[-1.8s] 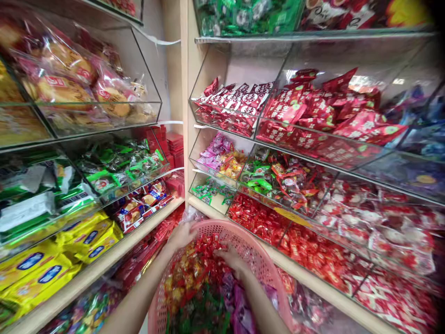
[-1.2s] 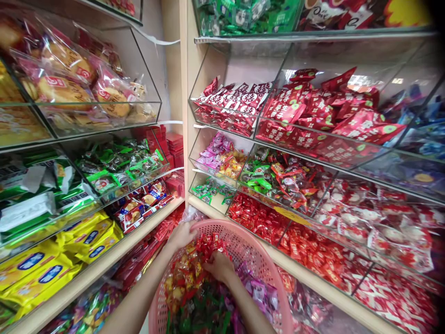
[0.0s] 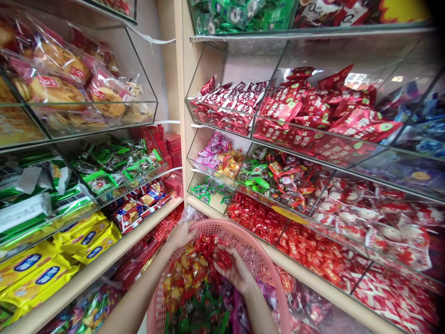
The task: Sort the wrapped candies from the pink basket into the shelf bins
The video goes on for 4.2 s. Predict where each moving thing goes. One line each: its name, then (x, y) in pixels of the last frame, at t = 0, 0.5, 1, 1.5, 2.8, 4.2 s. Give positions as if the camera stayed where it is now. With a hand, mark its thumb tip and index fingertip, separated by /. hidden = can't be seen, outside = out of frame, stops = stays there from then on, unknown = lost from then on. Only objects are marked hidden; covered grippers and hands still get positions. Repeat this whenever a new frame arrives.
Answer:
right hand: (227, 250)/(221, 246) (222, 259)/(220, 250) (221, 257)/(223, 250) (228, 249)/(225, 250) (222, 252)/(221, 250) (220, 258)/(221, 243)

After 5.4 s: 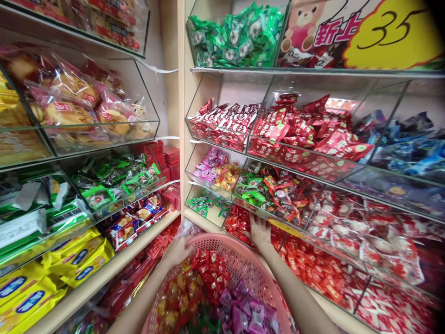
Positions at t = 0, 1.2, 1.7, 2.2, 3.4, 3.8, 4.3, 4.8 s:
handful of red wrapped candies: hidden (243, 226) (246, 223) (255, 229) (209, 256) (210, 253) (215, 267) (217, 268)
right hand: (246, 231)/(250, 211) (237, 227)/(242, 216) (245, 220)/(248, 214) (257, 210)/(258, 208) (202, 257)/(207, 256) (203, 251)/(207, 250) (214, 254)/(212, 255) (218, 254)/(215, 260)

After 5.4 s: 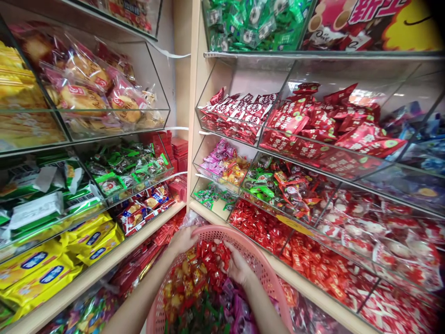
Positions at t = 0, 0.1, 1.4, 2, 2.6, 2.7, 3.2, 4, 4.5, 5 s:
right hand: (224, 242)/(216, 241) (224, 244)/(215, 244) (200, 234)/(200, 238) (204, 230)/(201, 242) (220, 231)/(216, 237) (221, 235)/(217, 239) (222, 244)/(220, 242) (223, 240)/(223, 242) (220, 238)/(221, 241) (221, 234)/(220, 238)

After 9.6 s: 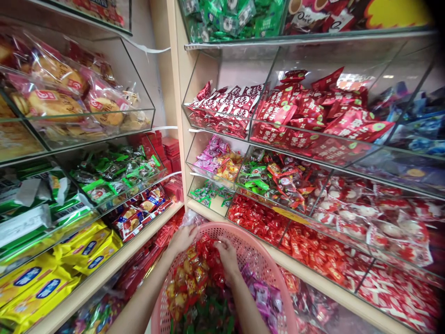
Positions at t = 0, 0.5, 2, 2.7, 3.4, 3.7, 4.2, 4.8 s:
handful of red wrapped candies: hidden hidden hidden hidden (246, 215) (250, 217) (256, 219) (257, 218)
right hand: (215, 242)/(218, 238) (217, 245)/(219, 243) (218, 233)/(223, 231) (238, 216)/(242, 211) (244, 224)/(247, 209) (247, 219)/(246, 211) (253, 205)/(254, 206) (258, 207)/(258, 207)

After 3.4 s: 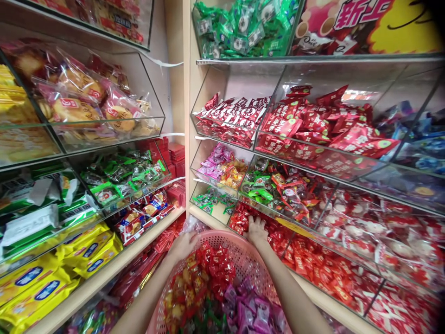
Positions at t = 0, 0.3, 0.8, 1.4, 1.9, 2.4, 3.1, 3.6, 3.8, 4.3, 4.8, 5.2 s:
handful of red wrapped candies: (249, 225) (252, 227) (259, 229) (260, 228) (250, 230) (220, 243) (223, 245) (223, 260) hidden hidden hidden hidden
right hand: (247, 233)/(249, 218) (249, 229)/(249, 220) (256, 215)/(257, 215) (261, 217)/(261, 216) (248, 222)/(245, 225) (220, 243)/(219, 238) (221, 237)/(222, 240) (222, 249)/(222, 250) (227, 248)/(227, 248) (224, 246)/(220, 238) (227, 244)/(218, 238) (227, 247)/(215, 237)

